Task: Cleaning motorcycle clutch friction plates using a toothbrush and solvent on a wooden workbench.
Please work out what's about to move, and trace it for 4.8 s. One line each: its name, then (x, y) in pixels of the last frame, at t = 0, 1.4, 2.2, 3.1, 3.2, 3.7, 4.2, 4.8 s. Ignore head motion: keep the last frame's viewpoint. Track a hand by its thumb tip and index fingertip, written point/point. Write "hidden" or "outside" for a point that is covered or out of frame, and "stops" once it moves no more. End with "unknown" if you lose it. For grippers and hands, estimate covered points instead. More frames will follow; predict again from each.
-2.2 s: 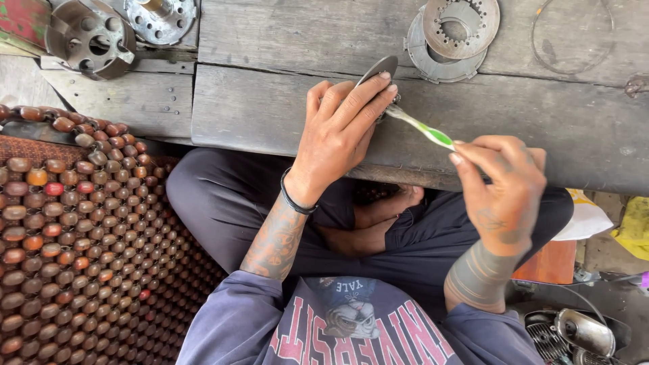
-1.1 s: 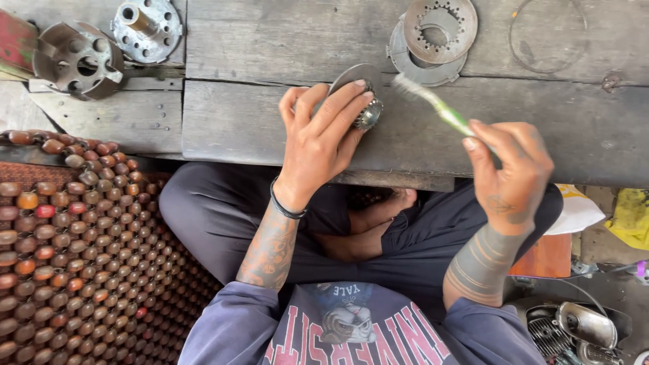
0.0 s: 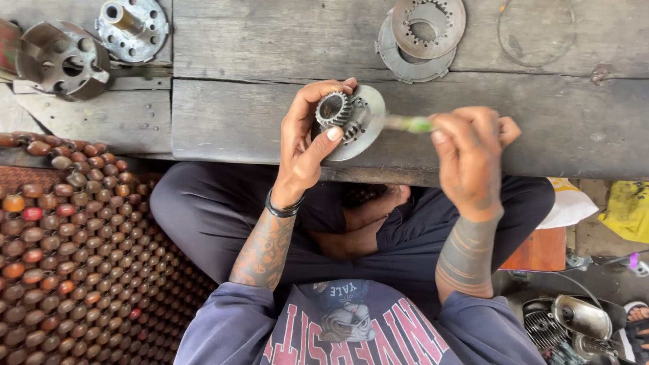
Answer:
green and white toothbrush: (416, 125) (446, 159) (467, 125) (373, 150) (373, 151) (422, 121) (373, 164) (394, 167)
metal clutch hub disc with gear: (350, 121) (350, 130) (335, 107) (356, 117) (358, 118) (365, 126) (367, 125) (362, 129)
left hand: (343, 134)/(343, 91) (332, 131)/(350, 103) (313, 110)/(362, 84) (324, 115)/(359, 116) (324, 117)/(358, 118) (339, 123)/(375, 115) (339, 124)/(367, 113) (337, 120)/(376, 121)
right hand: (434, 130)/(432, 118) (470, 148)/(464, 124) (475, 128)/(485, 120) (389, 156)/(392, 150) (390, 156)/(393, 151) (426, 138)/(437, 138) (400, 163)/(403, 158) (418, 165)/(421, 156)

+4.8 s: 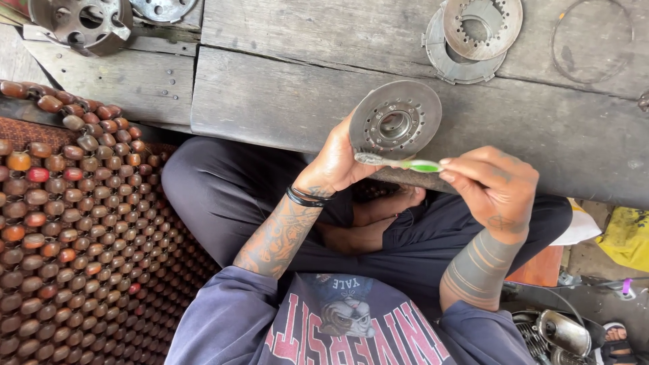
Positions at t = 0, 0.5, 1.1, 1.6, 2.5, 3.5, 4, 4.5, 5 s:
green and white toothbrush: (421, 165) (419, 161) (435, 149) (439, 146) (461, 149) (474, 140) (410, 170) (451, 158) (446, 159)
metal clutch hub disc with gear: (396, 122) (397, 122) (402, 127) (401, 127) (393, 116) (376, 108) (379, 105) (375, 111) (381, 118)
left hand: (369, 109)/(411, 114) (369, 107)/(410, 114) (369, 104)/(412, 114) (368, 102)/(411, 112) (363, 99)/(409, 112) (347, 101)/(388, 96) (350, 102)/(388, 95) (346, 104)/(382, 98) (350, 105)/(384, 99)
right hand: (445, 166)/(452, 157) (445, 164)/(450, 155) (450, 155)/(455, 152) (457, 156)/(464, 144) (474, 164)/(480, 150) (482, 160)/(486, 148) (441, 173)/(435, 167) (467, 169)/(468, 156) (463, 168)/(464, 155)

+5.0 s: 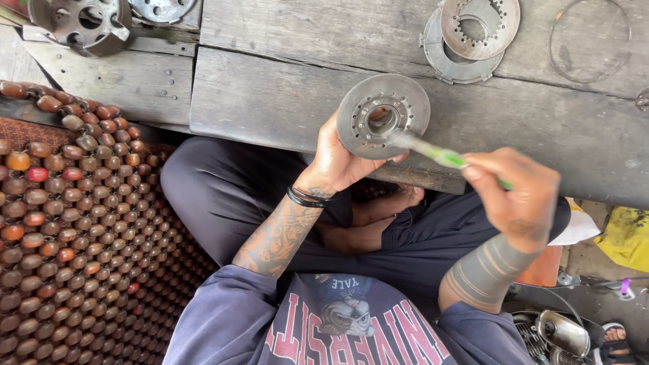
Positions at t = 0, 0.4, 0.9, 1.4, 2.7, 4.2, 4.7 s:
green and white toothbrush: (448, 158) (433, 165) (473, 147) (426, 159) (443, 153) (463, 155) (569, 107)
metal clutch hub disc with gear: (383, 117) (385, 119) (386, 123) (393, 130) (403, 140) (381, 121) (373, 106)
left hand: (352, 104)/(386, 98) (358, 107)/(393, 100) (362, 111)/(395, 106) (366, 116)/(399, 112) (375, 127)/(406, 112) (353, 115)/(386, 117) (345, 105)/(375, 92)
right hand: (466, 168)/(467, 155) (459, 173)/(457, 163) (480, 163)/(482, 150) (453, 164)/(452, 160) (456, 168)/(459, 153) (485, 159)/(486, 157) (577, 134)/(575, 131)

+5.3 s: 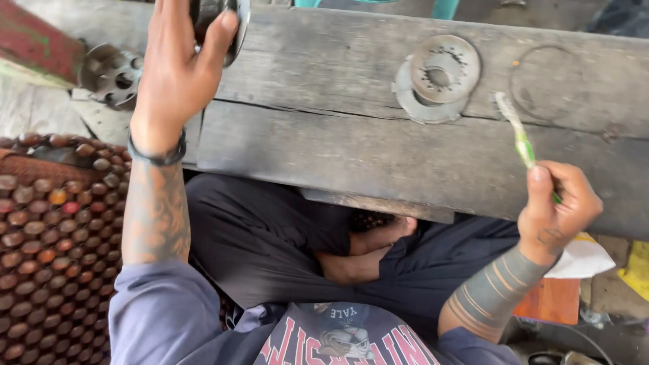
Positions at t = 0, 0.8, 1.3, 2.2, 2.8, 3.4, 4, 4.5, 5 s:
green and white toothbrush: (524, 147) (513, 142) (523, 137) (507, 141) (489, 162) (457, 161) (434, 171) (480, 174) (466, 177)
metal clutch hub disc with gear: (221, 22) (238, 50) stops
steel clutch plate with inner teeth: (444, 69) (444, 69) (442, 66) (398, 134) (423, 177) (401, 193) (389, 205) (362, 188) (360, 158)
left hand: (233, 24)/outside (314, 56)/(304, 10) (440, 43)/(436, 28) (363, 146)/(365, 127) (389, 204)/(406, 168) (368, 247)/(409, 176) (358, 260)/(408, 156) (329, 242)/(389, 142) (352, 214)/(361, 99)
right hand: (537, 171)/(536, 169) (525, 163)/(524, 163) (539, 159)/(534, 160) (514, 160)/(517, 158) (446, 189)/(440, 185) (437, 204)/(427, 194) (415, 212)/(402, 204) (474, 196)/(441, 177) (471, 181)/(451, 175)

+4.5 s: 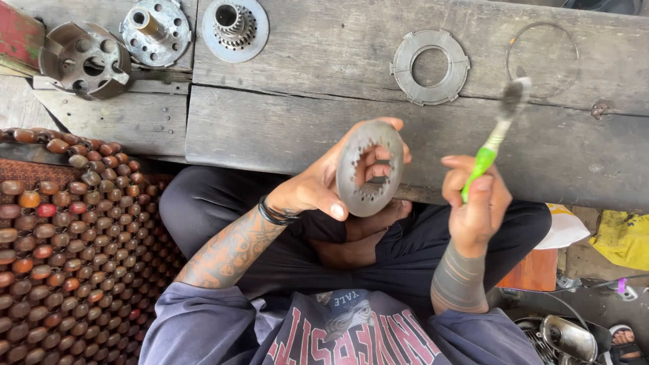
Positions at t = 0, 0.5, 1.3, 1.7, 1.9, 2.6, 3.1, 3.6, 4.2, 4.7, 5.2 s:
green and white toothbrush: (487, 154) (473, 158) (429, 206) (432, 200) (403, 222) (406, 190) (454, 178) (495, 134) (452, 180) (478, 115) (497, 102)
steel clutch plate with inner teeth: (370, 168) (371, 137) (355, 210) (318, 245) (283, 262) (252, 252) (315, 179) (410, 116) (422, 108) (448, 82) (401, 94)
left hand: (338, 224)/(397, 121) (360, 195)/(369, 75) (356, 261)/(352, 108) (331, 283)/(327, 125) (308, 301)/(295, 134) (289, 280)/(261, 128) (313, 225)/(301, 65) (380, 165)/(402, 37) (412, 147)/(379, 72) (437, 115)/(416, 43) (370, 90)/(393, 51)
right hand: (482, 176)/(446, 159) (480, 160)/(457, 156) (420, 198)/(438, 203) (425, 193)/(432, 213) (394, 211)/(405, 224) (391, 196)/(415, 194) (443, 189)/(463, 178) (482, 150)/(500, 139) (449, 191)/(454, 163) (485, 129)/(471, 110) (498, 113)/(490, 93)

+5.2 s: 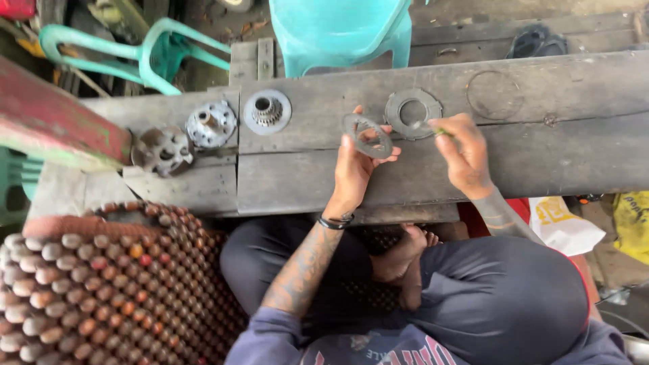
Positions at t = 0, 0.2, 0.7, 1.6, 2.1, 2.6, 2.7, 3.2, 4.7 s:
green and white toothbrush: (438, 130) (415, 139) (407, 154) (416, 152) (407, 161) (418, 155) (421, 152) (418, 158) (433, 140)
steel clutch plate with inner teeth: (367, 136) (357, 138) (355, 149) (356, 151) (354, 151) (358, 149) (357, 149) (361, 152) (363, 149)
left hand: (346, 137)/(359, 110) (320, 141)/(352, 110) (316, 144)/(366, 117) (321, 144)/(355, 114) (318, 140)/(353, 114) (319, 136)/(360, 116) (320, 136)/(360, 117) (325, 136)/(366, 118) (333, 138)/(365, 118)
right hand: (441, 137)/(432, 125) (413, 143)/(399, 134) (395, 162)/(385, 152) (395, 163)/(396, 151) (389, 167)/(389, 161) (396, 162)/(395, 154) (399, 159)/(398, 150) (398, 161)/(394, 154) (404, 150)/(407, 148)

